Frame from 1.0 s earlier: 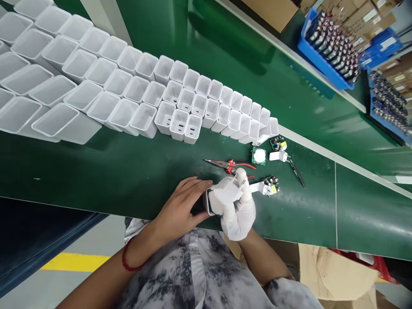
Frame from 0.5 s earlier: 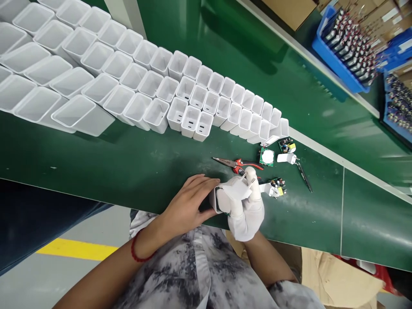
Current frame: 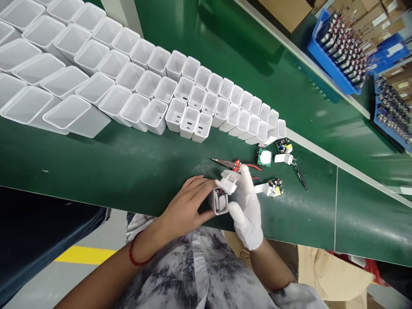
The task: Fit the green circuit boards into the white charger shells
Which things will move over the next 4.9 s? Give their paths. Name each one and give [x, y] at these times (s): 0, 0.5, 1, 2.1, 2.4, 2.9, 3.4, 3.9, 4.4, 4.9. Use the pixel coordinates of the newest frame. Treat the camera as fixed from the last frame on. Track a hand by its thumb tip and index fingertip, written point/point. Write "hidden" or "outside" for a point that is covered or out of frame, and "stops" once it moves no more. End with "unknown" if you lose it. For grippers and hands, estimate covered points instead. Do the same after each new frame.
white charger shell with plug cap: [220, 201] [210, 196] [206, 194] [218, 205] [214, 198] [279, 174] [279, 157] [304, 96] [345, 136] [345, 136]
white charger shell: hidden hidden [151, 144] [151, 144] [151, 144] [151, 144] [151, 144] [151, 144] [167, 162] [182, 179]
green circuit board with white pad: hidden [171, 14] [171, 14] [171, 14] [171, 14] [171, 14] [171, 14] [171, 14] [220, 32] outside
left hand: [216, 208]/[221, 188] [203, 203]/[210, 180] [196, 212]/[194, 183] [203, 187]/[211, 185] [204, 185]/[209, 185] [214, 190]/[222, 188] [220, 182]/[222, 185] [152, 154]/[154, 146] unknown

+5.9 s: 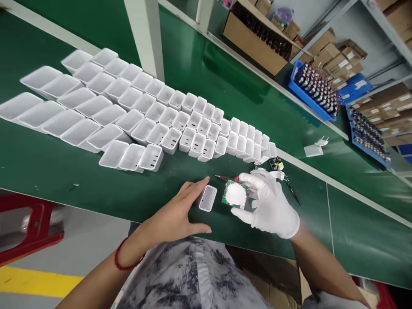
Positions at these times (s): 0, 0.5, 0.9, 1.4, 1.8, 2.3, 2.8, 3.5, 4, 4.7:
white charger shell: [207, 198] [210, 195] [209, 206] [212, 198] [212, 199] [212, 199] [213, 199] [213, 197] [214, 202] [240, 227]
green circuit board with white pad: [235, 194] [233, 194] [241, 195] [221, 195] [216, 192] [216, 191] [214, 191] [214, 193] hidden hidden
left hand: [206, 222]/[208, 177] [216, 212]/[206, 179] [211, 225]/[214, 186] [213, 206]/[216, 184] [211, 206]/[215, 183] [209, 206]/[214, 183] [207, 206]/[214, 183] [211, 204]/[215, 185] [209, 205]/[216, 188] [211, 238]/[220, 221]
right hand: [233, 207]/[235, 179] [237, 211]/[231, 185] [243, 211]/[244, 185] [230, 206]/[225, 196] [225, 202]/[223, 194] [223, 202]/[222, 198] [224, 200]/[221, 196] [223, 216]/[221, 198] [214, 213]/[214, 194] [242, 233]/[235, 217]

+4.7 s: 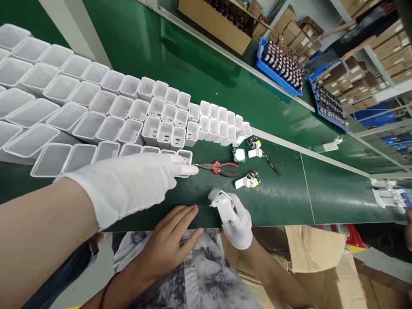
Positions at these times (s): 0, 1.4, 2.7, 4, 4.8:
white charger shell: [225, 210] [227, 202] [256, 134] [222, 141] [239, 144]
black tweezers: [272, 165] [272, 165] [272, 165] hidden [289, 164]
left hand: [196, 228]/[201, 209] [217, 200]/[217, 181] [222, 188]/[220, 162] [226, 114]/[224, 129] [246, 133]/[231, 129]
right hand: [227, 215]/[219, 202] [233, 204]/[227, 183] [253, 155]/[239, 153] [266, 173]/[249, 158] [272, 164]/[269, 141]

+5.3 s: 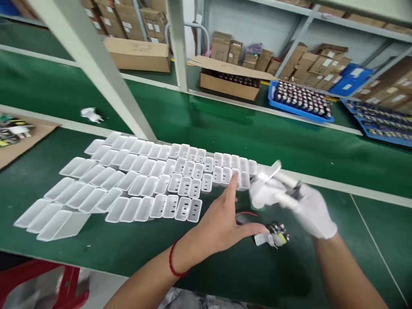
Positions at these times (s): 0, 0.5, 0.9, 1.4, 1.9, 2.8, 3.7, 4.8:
white charger shell: [263, 192] [266, 140] [290, 184] stops
white charger shell: [195, 210] [195, 210] [199, 221] [207, 243] [210, 241] [214, 242] stops
green circuit board with white pad: [258, 200] [258, 200] [258, 200] [257, 200] [266, 230] [223, 238] [224, 242] [219, 243]
black tweezers: [293, 191] [303, 196] [308, 198] [309, 208] stops
left hand: [264, 232]/[238, 175] [186, 221]/[189, 211] [198, 231]/[202, 231] [205, 257]/[210, 240] [211, 252]/[209, 223] [215, 252]/[213, 226] [217, 250]/[216, 225] [216, 250]/[216, 223]
right hand: [274, 188]/[272, 170] [272, 144]/[279, 135] [311, 201]/[310, 195] [263, 198]/[248, 192] [261, 244]/[249, 211] [230, 244]/[225, 232] [234, 248]/[232, 245] [223, 245]/[224, 244]

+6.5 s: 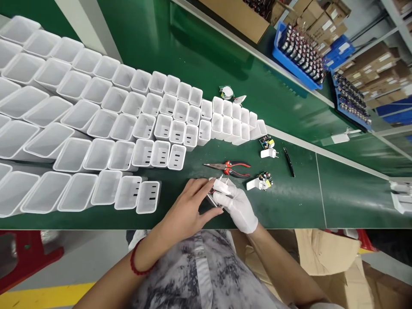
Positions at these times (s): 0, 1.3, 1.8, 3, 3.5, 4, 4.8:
white charger shell: [216, 196] [222, 199] [258, 202] [320, 155] [310, 96] [309, 108] [309, 108]
green circuit board with white pad: [226, 92] [226, 92] [226, 92] [226, 92] [226, 92] [244, 122] [274, 174]
left hand: [221, 207]/[220, 180] [221, 205]/[221, 177] [251, 186]/[256, 170] [244, 179]/[252, 170] unknown
right hand: [214, 194]/[209, 186] [228, 202]/[218, 183] [249, 182]/[240, 171] [309, 150]/[295, 145] [277, 102]/[285, 92] unknown

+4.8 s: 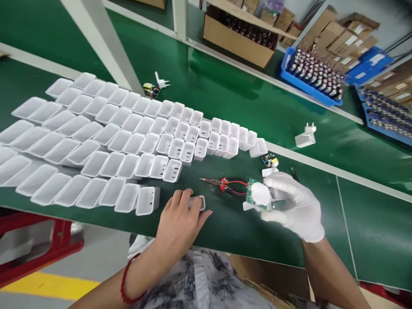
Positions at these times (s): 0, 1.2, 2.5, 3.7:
green circuit board with white pad: [259, 196] [205, 200] hidden [208, 205]
left hand: [207, 210]/[201, 205] [195, 207]/[199, 186] [190, 205]/[199, 186] [198, 195]/[207, 186]
right hand: [260, 210]/[268, 181] [204, 208]/[206, 194] [193, 198]/[187, 191] [199, 197]/[199, 188]

